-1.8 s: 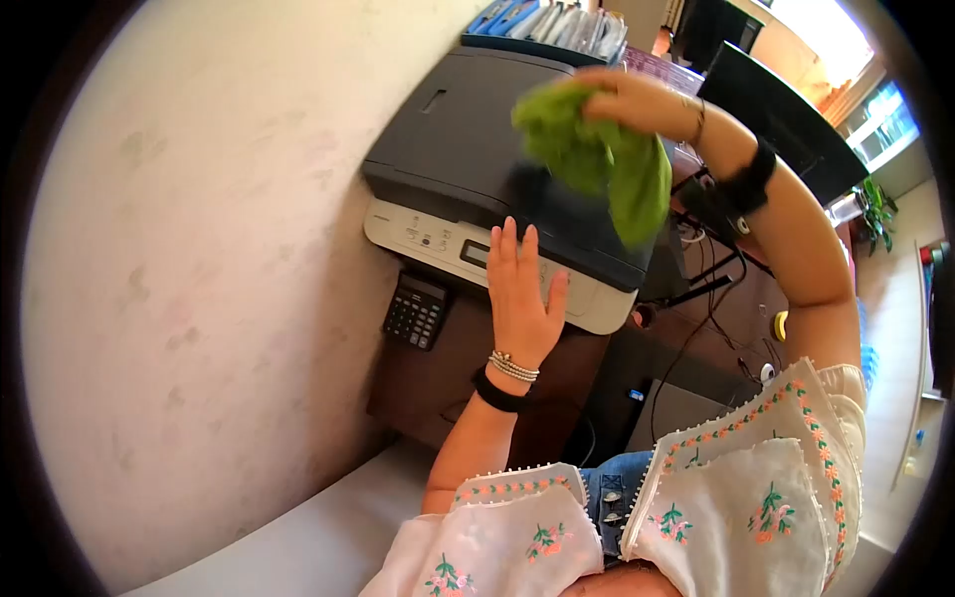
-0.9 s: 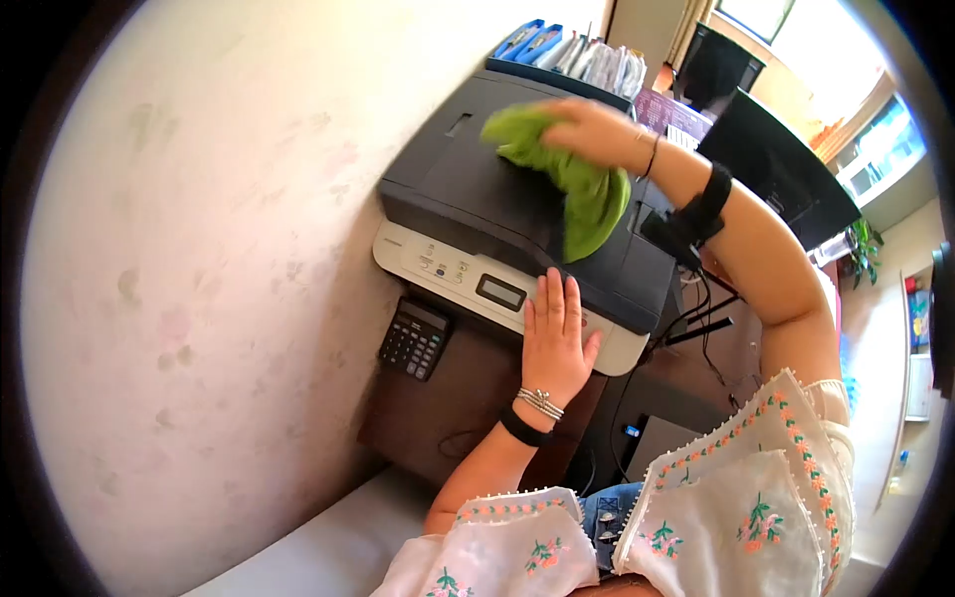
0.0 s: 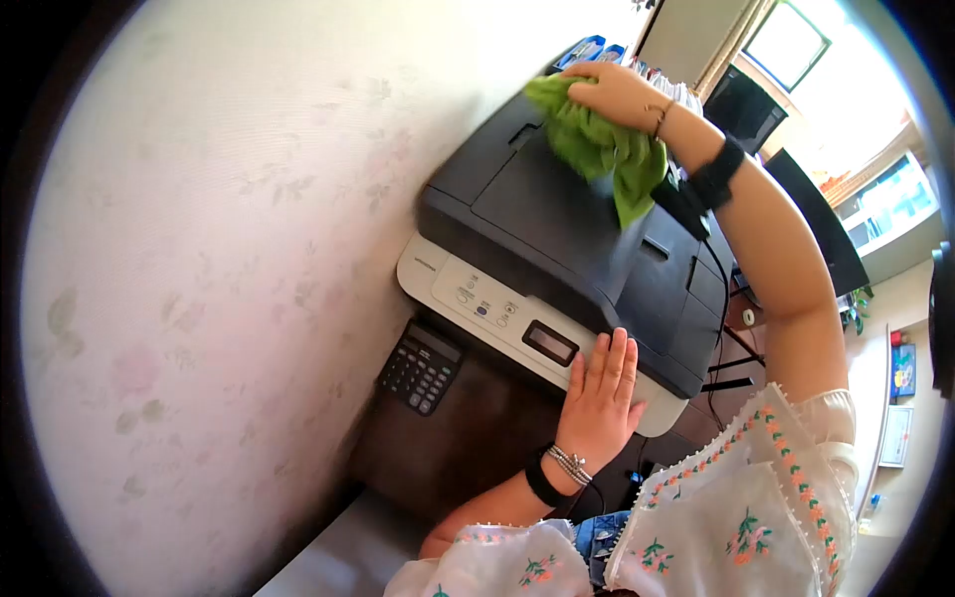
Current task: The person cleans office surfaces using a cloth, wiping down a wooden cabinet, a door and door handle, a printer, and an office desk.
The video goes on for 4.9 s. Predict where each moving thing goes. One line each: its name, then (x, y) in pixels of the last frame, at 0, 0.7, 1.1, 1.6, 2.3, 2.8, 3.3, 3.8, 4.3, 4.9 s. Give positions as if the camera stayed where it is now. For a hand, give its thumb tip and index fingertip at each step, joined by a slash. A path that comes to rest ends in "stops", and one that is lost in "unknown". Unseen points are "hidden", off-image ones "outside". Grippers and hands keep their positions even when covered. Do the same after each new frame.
green cleaning cloth: (600, 143) (572, 136) (490, 234) (601, 315) (537, 268) (596, 259) (615, 266) (631, 307) (599, 172) (564, 160)
right hand: (573, 77)/(569, 73) (546, 122)/(515, 101) (481, 219)/(433, 199) (614, 298)/(596, 296) (577, 298)/(549, 269) (588, 262)/(595, 244) (593, 265)/(589, 248) (626, 302)/(606, 294) (587, 179)/(586, 158) (537, 138)/(530, 120)

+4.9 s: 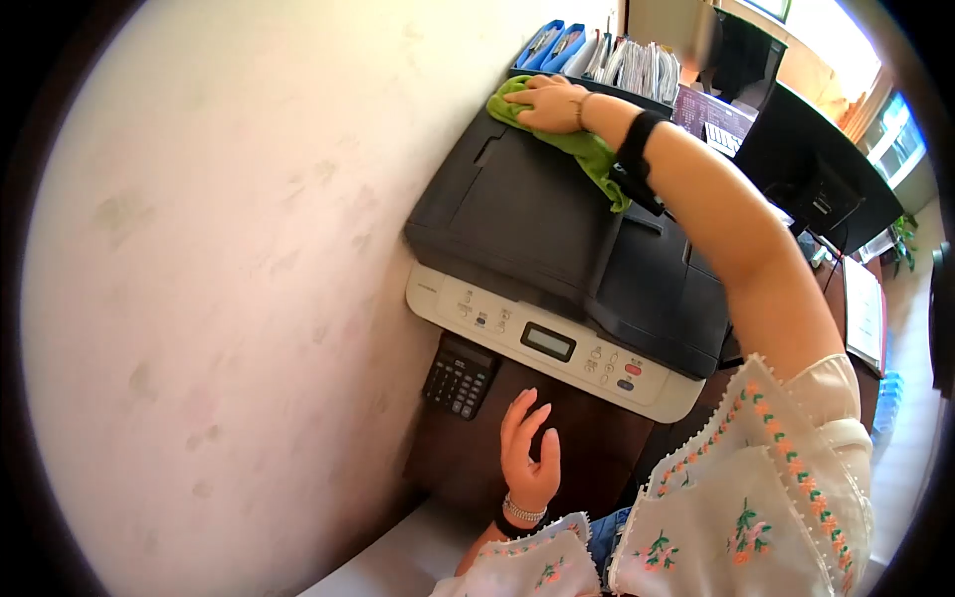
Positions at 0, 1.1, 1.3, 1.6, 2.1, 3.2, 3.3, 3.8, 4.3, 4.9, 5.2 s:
green cleaning cloth: (564, 134) (697, 200) (699, 267) (730, 224) (732, 273) (406, 343) (398, 293) (469, 324) (422, 290) (602, 365) (548, 390)
left hand: (550, 426)/(546, 404) (665, 392)/(667, 354) (664, 392)/(665, 352) (667, 395)/(665, 350) (661, 395)/(662, 348) (414, 329)/(388, 311) (435, 293)/(403, 270) (532, 339)/(503, 318) (455, 301)/(426, 285) (641, 400)/(629, 378) (535, 354)/(516, 323)
right hand: (521, 113)/(509, 91) (686, 185)/(676, 153) (691, 280)/(663, 244) (730, 177)/(720, 143) (726, 285)/(715, 245) (684, 458)/(696, 413) (681, 455)/(691, 415) (676, 470)/(678, 439) (728, 472)/(732, 446) (727, 482)/(730, 457) (741, 479)/(747, 456)

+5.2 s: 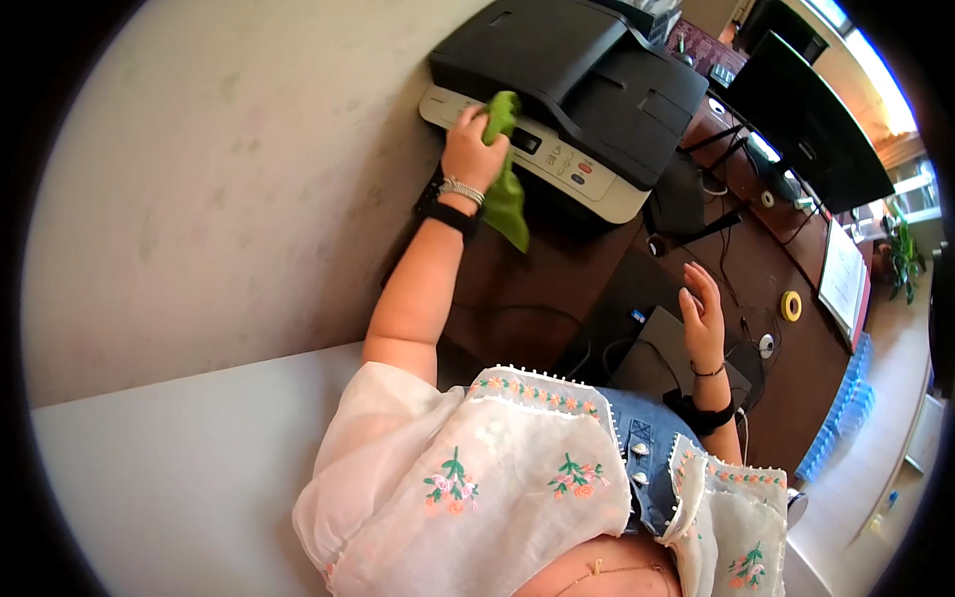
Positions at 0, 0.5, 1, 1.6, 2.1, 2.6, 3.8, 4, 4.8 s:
green cleaning cloth: (503, 164) (531, 134) (520, 163) (645, 209) (584, 158) (619, 184) (546, 142) (567, 149) (499, 112)
left hand: (494, 128)/(484, 108) (554, 172)/(553, 141) (530, 155)/(526, 130) (650, 260)/(659, 238) (594, 197)/(596, 173) (613, 226)/(628, 203) (568, 167)/(568, 146) (595, 187)/(599, 167) (519, 135)/(521, 113)
right hand: (684, 290)/(688, 266) (676, 300)/(679, 275) (695, 324)/(702, 301) (696, 328)/(703, 306) (695, 339)/(702, 319) unknown

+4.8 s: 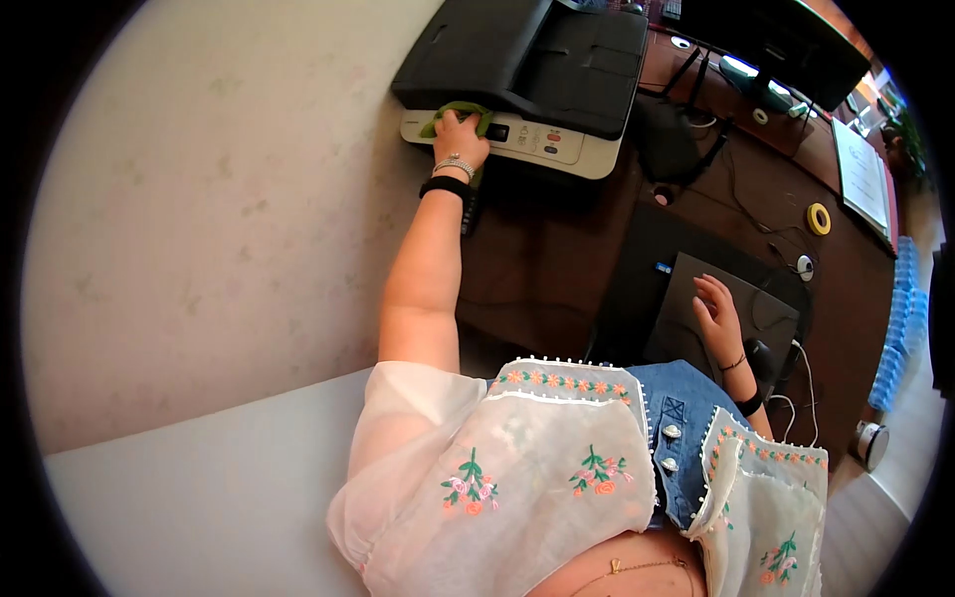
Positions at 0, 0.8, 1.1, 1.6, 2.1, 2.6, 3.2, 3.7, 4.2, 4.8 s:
green cleaning cloth: (463, 119) (501, 123) (493, 145) (510, 131) (553, 120) (579, 154) (581, 157) (589, 142) (574, 143) (410, 129)
left hand: (487, 134)/(484, 113) (521, 147)/(523, 128) (487, 135)/(482, 116) (533, 155)/(531, 133) (583, 145)/(583, 123) (594, 165)/(585, 144) (584, 179)/(582, 150) (611, 165)/(603, 141) (589, 190)/(595, 161) (423, 132)/(409, 117)
right hand: (696, 299)/(696, 278) (694, 303)/(694, 281) (704, 294)/(704, 272) (698, 301)/(699, 280) (705, 311)/(708, 291) (713, 307)/(717, 287) (718, 307)/(721, 286) (718, 301)/(721, 281) stops

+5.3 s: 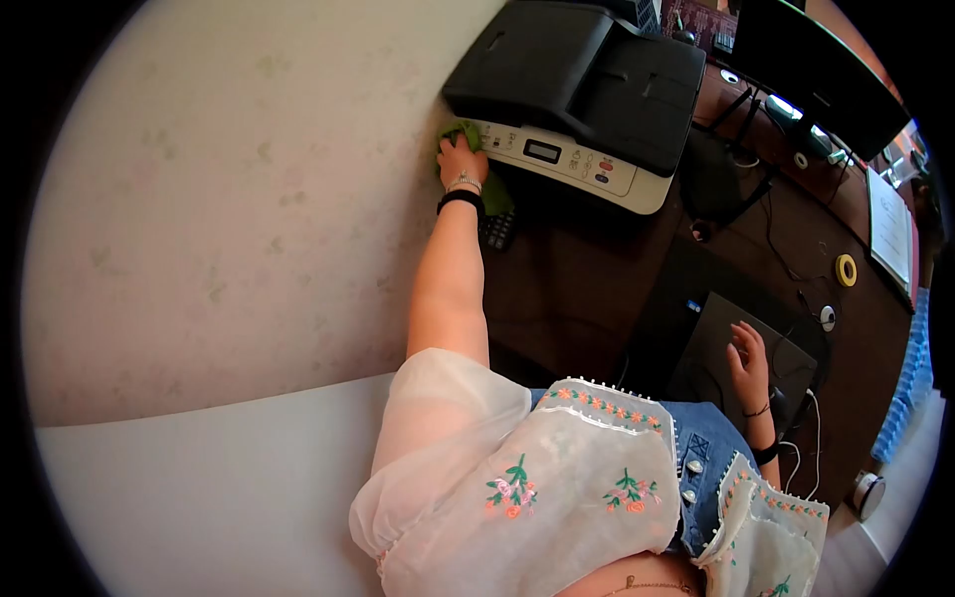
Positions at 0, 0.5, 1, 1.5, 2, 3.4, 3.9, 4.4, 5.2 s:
green cleaning cloth: (472, 154) (464, 164) (470, 164) (477, 161) (478, 170) (498, 185) (492, 166) (505, 164) (584, 132)
left hand: (479, 153)/(461, 135) (467, 139)/(454, 122) (473, 160)/(462, 134) (472, 138)/(457, 118) (476, 158)/(457, 139) (506, 180)/(488, 154) (478, 137)/(462, 114) (501, 136)/(498, 120) (611, 160)/(618, 134)
right hand: (730, 348)/(732, 328) (729, 344)/(731, 323) (722, 345)/(723, 324) (726, 345)/(728, 324) (721, 346)/(722, 325) (716, 348)/(718, 326) (725, 344)/(726, 322) (712, 340)/(712, 318) (718, 340)/(720, 318)

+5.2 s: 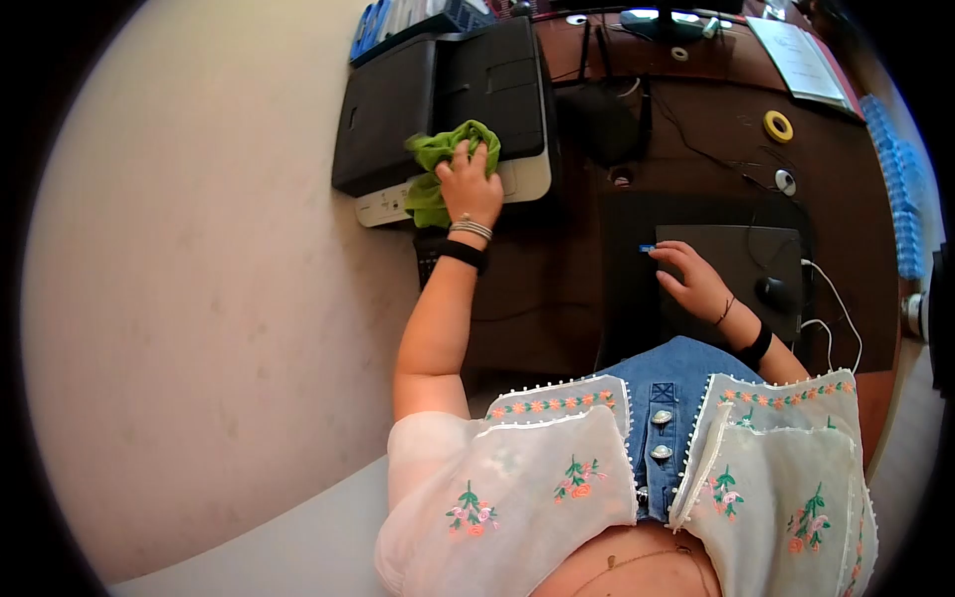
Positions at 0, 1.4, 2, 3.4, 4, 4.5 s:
green cleaning cloth: (448, 161) (720, 314) (825, 413) hidden hidden (935, 366)
left hand: (484, 171)/(478, 144) (714, 273)/(718, 257) (834, 405)/(847, 387) unknown
right hand: (662, 275)/(655, 253) (791, 322)/(791, 293) (838, 432)/(842, 387) unknown

